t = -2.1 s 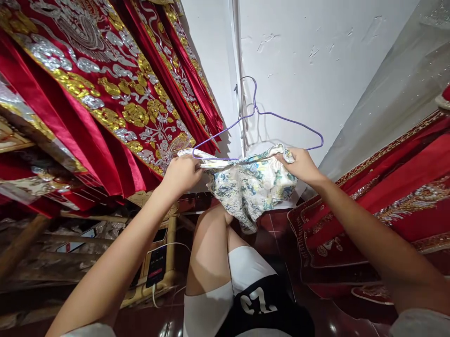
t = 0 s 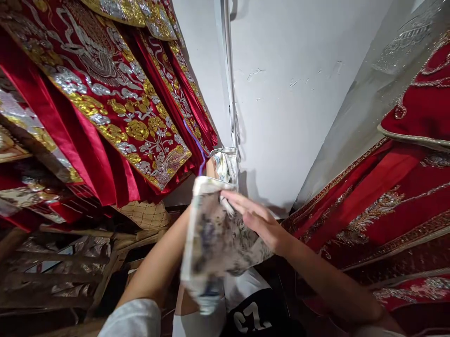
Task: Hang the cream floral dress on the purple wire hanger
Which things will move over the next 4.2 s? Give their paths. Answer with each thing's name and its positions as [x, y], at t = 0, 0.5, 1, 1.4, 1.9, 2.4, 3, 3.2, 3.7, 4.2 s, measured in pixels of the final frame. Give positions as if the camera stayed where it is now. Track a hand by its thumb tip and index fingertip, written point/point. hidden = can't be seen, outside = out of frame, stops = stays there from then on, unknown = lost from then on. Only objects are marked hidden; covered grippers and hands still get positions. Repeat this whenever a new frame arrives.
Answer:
cream floral dress: [219, 234] [221, 199] [228, 192] [227, 191] [226, 194] [240, 187] [237, 190] [236, 188] [251, 185] [245, 214]
right hand: [242, 221]/[222, 192] [252, 222]/[244, 221] [238, 214]/[239, 225] [239, 217]/[241, 226] [248, 216]/[247, 228] [234, 190]/[235, 197] [231, 156]/[231, 166] [232, 167]/[233, 175] [251, 200]/[251, 210] [256, 187]/[233, 197]

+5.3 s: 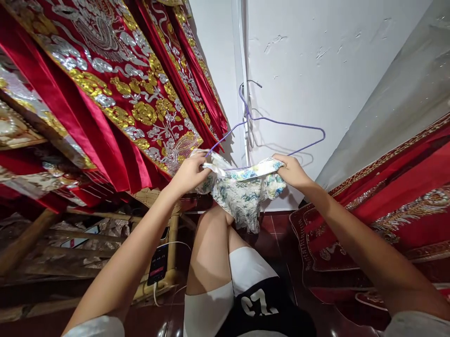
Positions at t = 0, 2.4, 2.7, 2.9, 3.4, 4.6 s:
cream floral dress: [243, 190] [207, 244] [242, 181] [244, 170] [244, 179] [240, 183]
purple wire hanger: [257, 139] [184, 186] [257, 126] [254, 113] [250, 133] [250, 133]
left hand: [212, 168]/[208, 170] [218, 125]/[232, 134] [210, 164]/[229, 164] [232, 180]/[231, 175] [242, 209]/[235, 195] [229, 212]/[209, 203]
right hand: [276, 169]/[271, 170] [243, 182]/[233, 140] [289, 152]/[295, 124] [285, 142]/[294, 112] [255, 203]/[253, 208] [259, 207]/[263, 220]

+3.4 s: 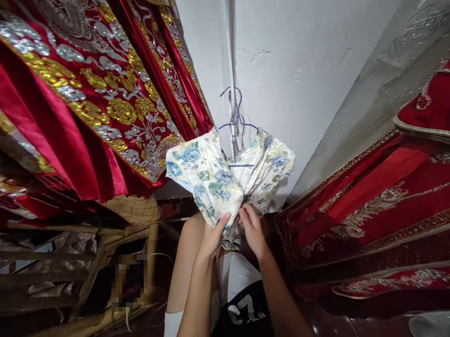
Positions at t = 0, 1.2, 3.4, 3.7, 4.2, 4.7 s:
cream floral dress: [232, 183] [228, 187] [242, 215] [245, 195] [231, 195] [232, 187]
left hand: [231, 214]/[224, 200] [217, 218]/[196, 209] [248, 184]/[250, 173] [231, 202]/[222, 210] [184, 174]/[187, 176] [182, 152]/[196, 144]
right hand: [243, 207]/[241, 212] [247, 210]/[252, 223] unknown

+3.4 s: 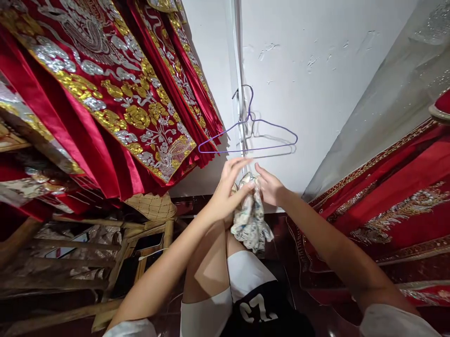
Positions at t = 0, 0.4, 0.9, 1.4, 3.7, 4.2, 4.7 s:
cream floral dress: [250, 215] [253, 194] [239, 194] [240, 186] [235, 191] [233, 190] [250, 177]
purple wire hanger: [248, 134] [248, 134] [251, 138] [251, 143] hidden [233, 137] [233, 137]
left hand: [255, 184]/[258, 172] [239, 202]/[230, 209] [193, 173]/[196, 176] [191, 152]/[204, 144] unknown

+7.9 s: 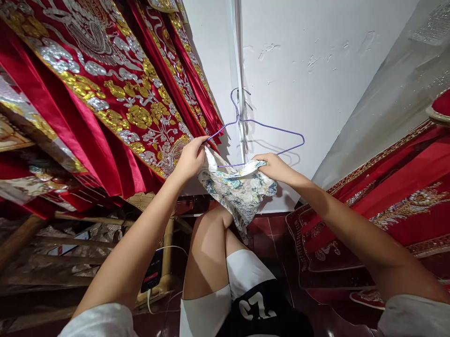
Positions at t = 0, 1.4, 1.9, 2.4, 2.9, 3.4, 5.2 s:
cream floral dress: [238, 189] [252, 180] [215, 227] [230, 186] [242, 179] [238, 181] [242, 169]
purple wire hanger: [246, 139] [236, 126] [176, 161] [249, 141] [243, 137] stops
left hand: [203, 149]/[212, 140] [204, 139]/[205, 141] [191, 128]/[201, 143] [211, 165]/[231, 172] [234, 196]/[228, 187] [236, 211]/[231, 201] unknown
right hand: [260, 170]/[247, 170] [292, 130]/[278, 135] [241, 204]/[226, 179] [278, 167]/[276, 136] [257, 180]/[251, 153] [245, 207]/[247, 222] [254, 188]/[256, 200]

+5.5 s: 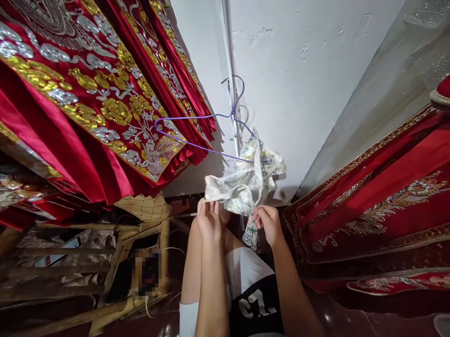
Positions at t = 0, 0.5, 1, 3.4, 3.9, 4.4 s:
cream floral dress: [250, 183] [248, 221] [242, 201] [214, 243] [226, 208] [234, 186]
purple wire hanger: [218, 134] [218, 134] [218, 134] [191, 154] [211, 145] [236, 133]
left hand: [204, 198]/[205, 198] [244, 200]/[248, 199] [226, 189]/[222, 195] [220, 148]/[222, 152] unknown
right hand: [252, 206]/[254, 220] [247, 195]/[236, 211] [245, 150]/[245, 153] [248, 301]/[243, 241] [286, 227]/[276, 220] [250, 208]/[249, 220]

